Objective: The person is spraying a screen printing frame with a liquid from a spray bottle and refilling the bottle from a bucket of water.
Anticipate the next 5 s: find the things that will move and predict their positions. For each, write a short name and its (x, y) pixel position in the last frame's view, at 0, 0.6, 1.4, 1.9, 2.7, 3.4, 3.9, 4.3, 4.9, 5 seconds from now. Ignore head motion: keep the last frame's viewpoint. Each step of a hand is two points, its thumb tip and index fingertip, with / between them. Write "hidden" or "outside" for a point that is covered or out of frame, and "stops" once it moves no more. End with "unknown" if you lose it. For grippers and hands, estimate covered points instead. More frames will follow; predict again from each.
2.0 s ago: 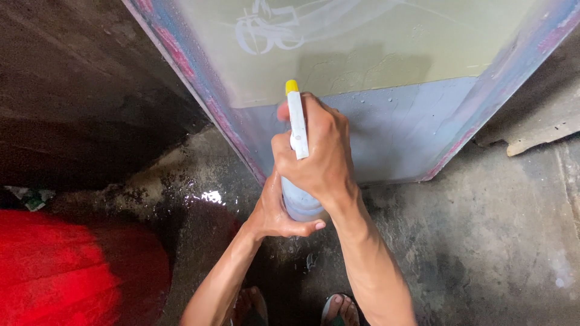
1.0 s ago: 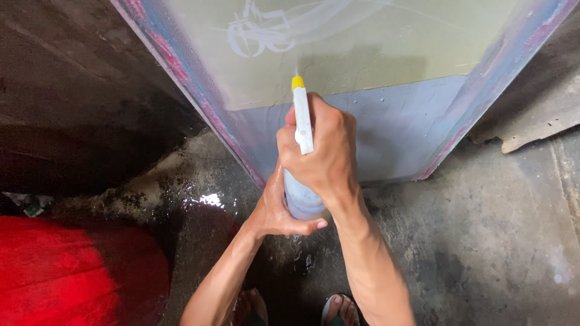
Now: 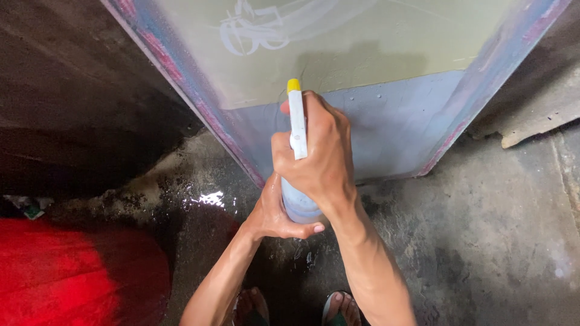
white spray bottle with yellow nozzle: (301, 168) (294, 179) (288, 167) (286, 161) (288, 162) (294, 164) (297, 165) (282, 163) stops
left hand: (316, 228)/(306, 160) (313, 236)/(301, 182) (310, 224)/(296, 169) (311, 220)/(295, 160) (309, 221)/(294, 165) (316, 223)/(300, 162) (318, 223)/(302, 158) (306, 221)/(290, 168) (306, 220)/(291, 163) (308, 219)/(293, 164)
right hand: (291, 131)/(290, 119) (286, 144)/(286, 131) (272, 135)/(272, 126) (268, 129)/(270, 121) (272, 128)/(272, 116) (278, 128)/(278, 122) (283, 131)/(285, 126) (265, 129)/(265, 117) (267, 125)/(267, 114) (266, 127)/(268, 120)

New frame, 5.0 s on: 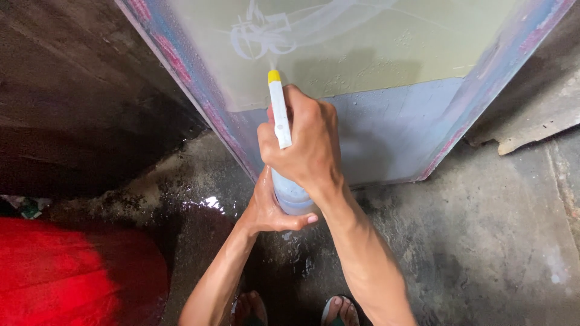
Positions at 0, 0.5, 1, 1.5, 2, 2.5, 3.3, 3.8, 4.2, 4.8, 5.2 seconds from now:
white spray bottle with yellow nozzle: (289, 161) (289, 160) (289, 159) (297, 159) (312, 198) (315, 198) (283, 170) (278, 169) (279, 164) (283, 155) (283, 160)
left hand: (311, 220)/(297, 164) (310, 219)/(296, 163) (309, 218)/(295, 160) (317, 214)/(303, 151) (338, 256)/(313, 176) (343, 196)/(313, 131) (283, 144)/(289, 108) (282, 136)/(278, 133) (281, 127)/(279, 131) (287, 122)/(289, 115) (283, 120)/(285, 115)
right hand: (274, 126)/(276, 120) (275, 126)/(276, 115) (273, 123)/(276, 120) (250, 119)/(287, 108) (307, 241)/(342, 129) (319, 250)/(346, 187) (283, 232)/(308, 159) (278, 228)/(289, 156) (277, 222)/(289, 153) (284, 218)/(292, 147) (289, 225)/(292, 154)

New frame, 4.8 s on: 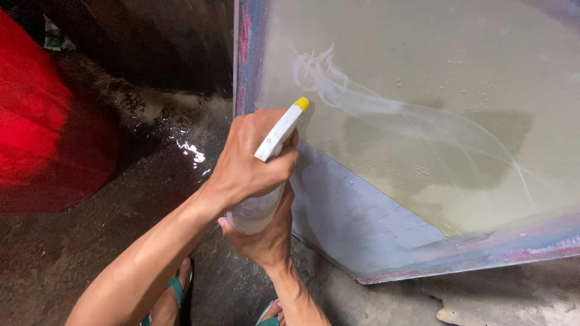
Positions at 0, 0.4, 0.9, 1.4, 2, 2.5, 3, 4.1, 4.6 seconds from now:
white spray bottle with yellow nozzle: (262, 177) (259, 180) (259, 176) (261, 174) (257, 167) (258, 168) (270, 177) (282, 181) (282, 176)
left hand: (284, 156)/(289, 153) (282, 152)/(287, 151) (285, 140)/(282, 147) (286, 139)/(284, 145) (281, 138)/(281, 133) (281, 137)/(281, 136) (298, 147)/(282, 145) (313, 155)/(304, 153) (310, 149)/(299, 146)
right hand: (222, 223)/(278, 175) (222, 233)/(273, 180) (220, 233)/(271, 182) (225, 226)/(275, 180) (223, 222)/(273, 171) (223, 222)/(274, 172) (225, 224)/(291, 181) (238, 227)/(298, 186) (237, 225)/(300, 178)

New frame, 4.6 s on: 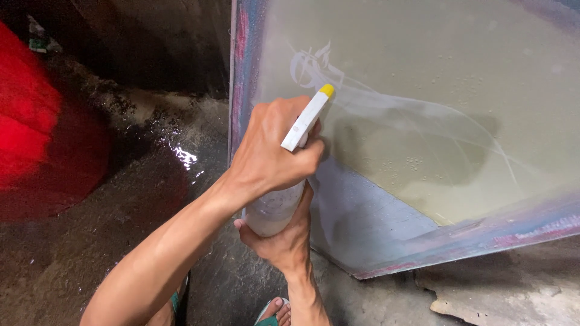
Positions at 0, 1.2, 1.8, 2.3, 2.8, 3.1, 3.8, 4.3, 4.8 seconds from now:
white spray bottle with yellow nozzle: (282, 173) (269, 172) (267, 172) (271, 164) (266, 166) (260, 172) (236, 178) (241, 165) (252, 145)
left hand: (310, 145)/(300, 142) (292, 144)/(281, 142) (287, 145)/(292, 132) (294, 132)/(286, 130) (288, 130)/(277, 131) (281, 141)/(273, 139) (246, 150)/(256, 138) (251, 137)/(260, 120) (265, 108)/(266, 108)
right hand: (238, 223)/(298, 175) (229, 221)/(287, 176) (229, 223)/(287, 172) (231, 218)/(295, 165) (229, 219)/(286, 166) (226, 223)/(284, 168) (211, 232)/(261, 176) (211, 225)/(262, 166) (210, 203)/(277, 150)

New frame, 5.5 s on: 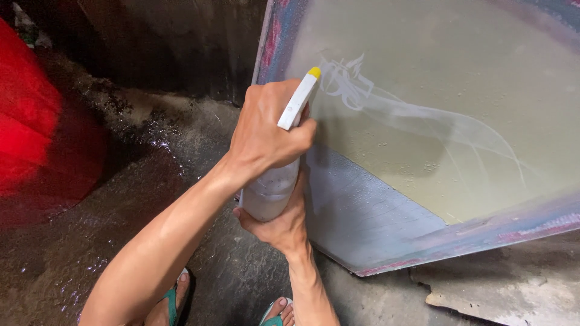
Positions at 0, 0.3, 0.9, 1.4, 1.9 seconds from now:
white spray bottle with yellow nozzle: (277, 157) (280, 160) (280, 165) (278, 166) (275, 171)
left hand: (299, 121)/(299, 121) (305, 127)/(304, 124) (302, 130)/(305, 127) (300, 133)/(303, 127) (298, 139)/(286, 135)
right hand: (236, 215)/(291, 159) (241, 220)/(291, 164) (241, 222)/(294, 163) (238, 227)/(288, 170) (237, 225)/(288, 173)

